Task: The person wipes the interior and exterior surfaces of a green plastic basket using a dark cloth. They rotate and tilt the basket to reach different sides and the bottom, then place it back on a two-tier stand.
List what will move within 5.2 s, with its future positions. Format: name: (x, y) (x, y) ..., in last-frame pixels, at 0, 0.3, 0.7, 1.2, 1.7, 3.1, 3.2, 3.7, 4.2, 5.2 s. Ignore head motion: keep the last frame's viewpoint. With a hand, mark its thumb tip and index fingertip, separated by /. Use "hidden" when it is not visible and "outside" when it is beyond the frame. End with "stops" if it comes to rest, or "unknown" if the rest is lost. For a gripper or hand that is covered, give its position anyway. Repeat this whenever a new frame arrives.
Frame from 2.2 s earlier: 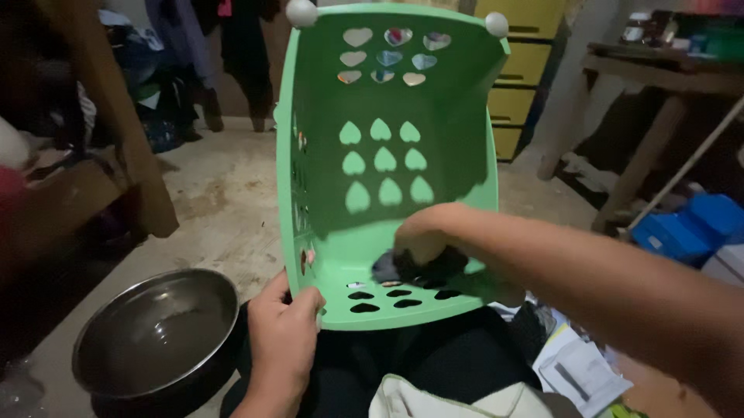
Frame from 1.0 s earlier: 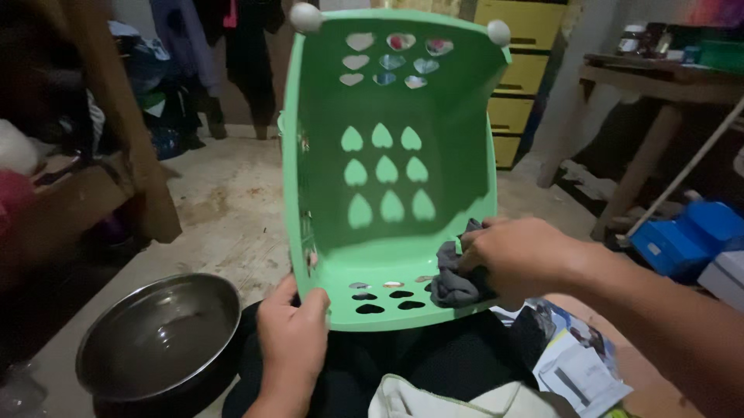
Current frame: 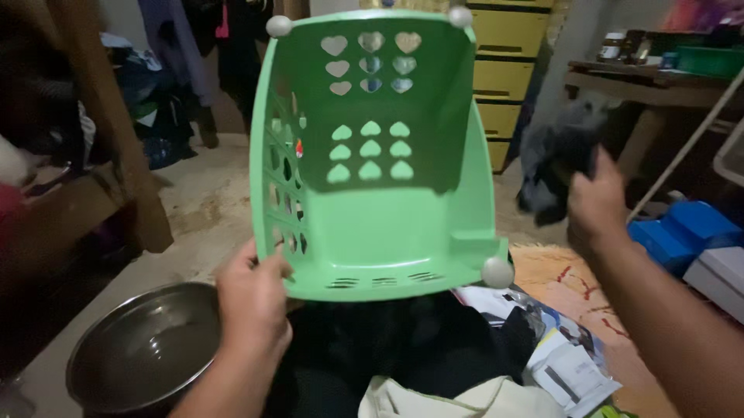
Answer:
green plastic basket with white legs: (374, 160) (401, 121) (398, 131) (396, 129) (405, 113) (377, 71) (372, 91) (364, 207) (378, 211) (391, 121)
dark gray cloth: (558, 160) (576, 137) (513, 224) (499, 185) (512, 162) (411, 134) (413, 138) (419, 181) (398, 148) outside
left hand: (289, 263)/(293, 232) (271, 199)/(281, 171) (242, 169)/(267, 153) (267, 122)/(263, 97) (281, 67)/(295, 114) outside outside/(251, 3) (273, 98)/(296, 140) (273, 133)/(279, 136) (275, 271)/(263, 246)
right hand: (556, 173)/(558, 144) (589, 150)/(538, 150) (574, 137)/(479, 142) (524, 146)/(457, 142) (478, 148)/(471, 136) (388, 194)/(420, 140) (392, 202)/(421, 153) (396, 239)/(425, 185) (388, 191)/(403, 145) (360, 15)/outside

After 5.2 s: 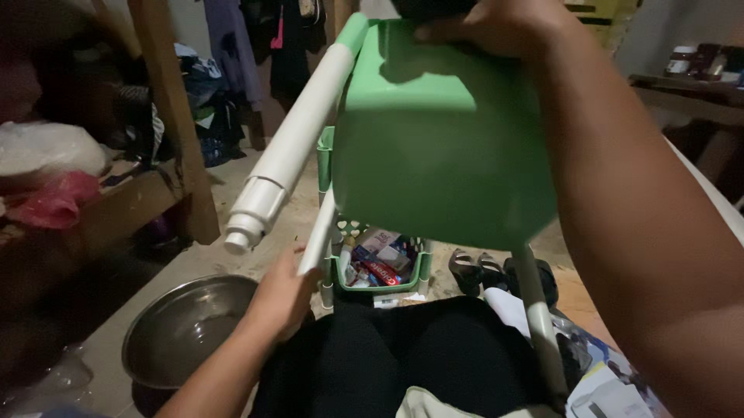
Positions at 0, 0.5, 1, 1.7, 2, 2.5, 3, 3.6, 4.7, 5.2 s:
green plastic basket with white legs: (442, 134) (455, 148) (440, 193) (454, 198) (447, 215) (439, 214) (435, 205) (433, 203) (427, 186) (411, 94)
dark gray cloth: (430, 9) (446, 19) (419, 55) (300, 164) (335, 97) (377, 92) (360, 81) (364, 80) (431, 97) outside
left hand: (318, 272)/(308, 248) (321, 299)/(305, 273) (269, 214)/(291, 240) (329, 166)/(353, 222) (391, 234)/(378, 193) (384, 242)/(383, 196) (407, 261)/(392, 191) (410, 258)/(392, 189) (368, 84)/(328, 68) outside
right hand: (421, 32)/(443, 13) (427, 58)/(435, 12) (417, 108)/(428, 53) (337, 190)/(324, 174) (336, 130)/(346, 112) (370, 129)/(393, 135) (358, 87)/(388, 82) (361, 86)/(376, 81) (428, 112)/(433, 66) (434, 15)/outside

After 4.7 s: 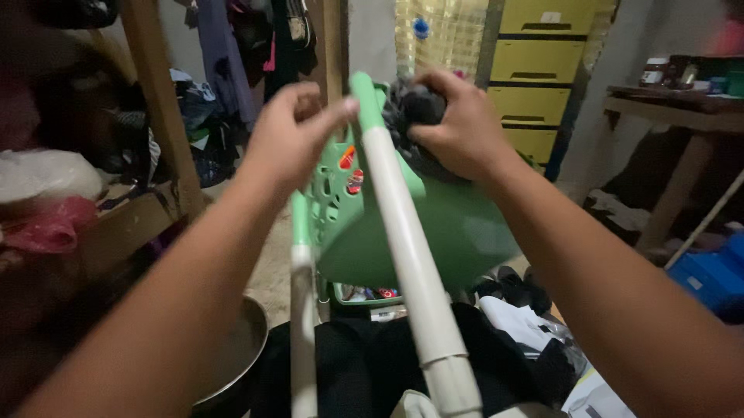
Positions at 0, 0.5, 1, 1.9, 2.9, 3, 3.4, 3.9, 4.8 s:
green plastic basket with white legs: (413, 197) (394, 114) (396, 171) (402, 176) (419, 143) (427, 129) (410, 184) (396, 232) (386, 227)
dark gray cloth: (413, 116) (406, 28) (377, 89) (374, 95) (423, 65) (431, 54) (420, 109) (397, 155) (420, 188)
left hand: (354, 106)/(318, 91) outside/(334, 21) (311, 96)/(318, 107) (303, 92)/(326, 109) (292, 94)/(316, 98) (291, 78)/(320, 83) (324, 66)/(317, 69) (390, 135)/(399, 120) (388, 126)/(384, 151)
right hand: (411, 129)/(413, 88) (412, 43)/outside (398, 111)/(354, 91) (406, 117)/(372, 108) (437, 82)/(399, 51) (441, 60)/(400, 27) (419, 104)/(393, 81) (389, 170)/(402, 144) (425, 172)/(431, 149)

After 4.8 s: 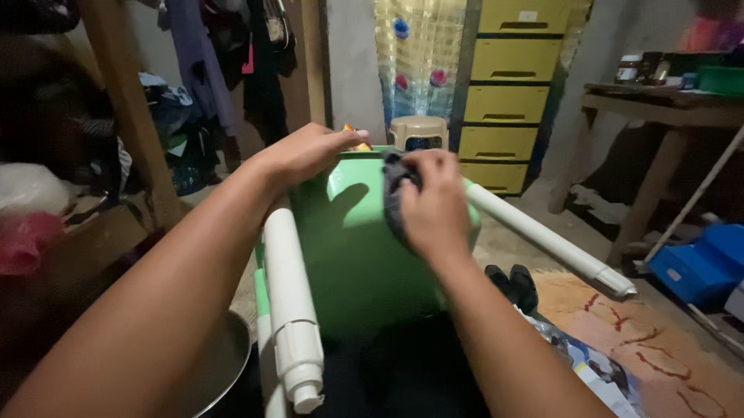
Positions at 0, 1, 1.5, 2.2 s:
dark gray cloth: (399, 197) (339, 168) (444, 197) (369, 265)
left hand: (363, 134)/(361, 160) (335, 115)/(344, 161) (343, 119)/(346, 158) (336, 130)/(334, 159)
right hand: (403, 181)/(408, 157) (324, 204)/(324, 180) (444, 198)/(455, 176) (401, 241)/(392, 215)

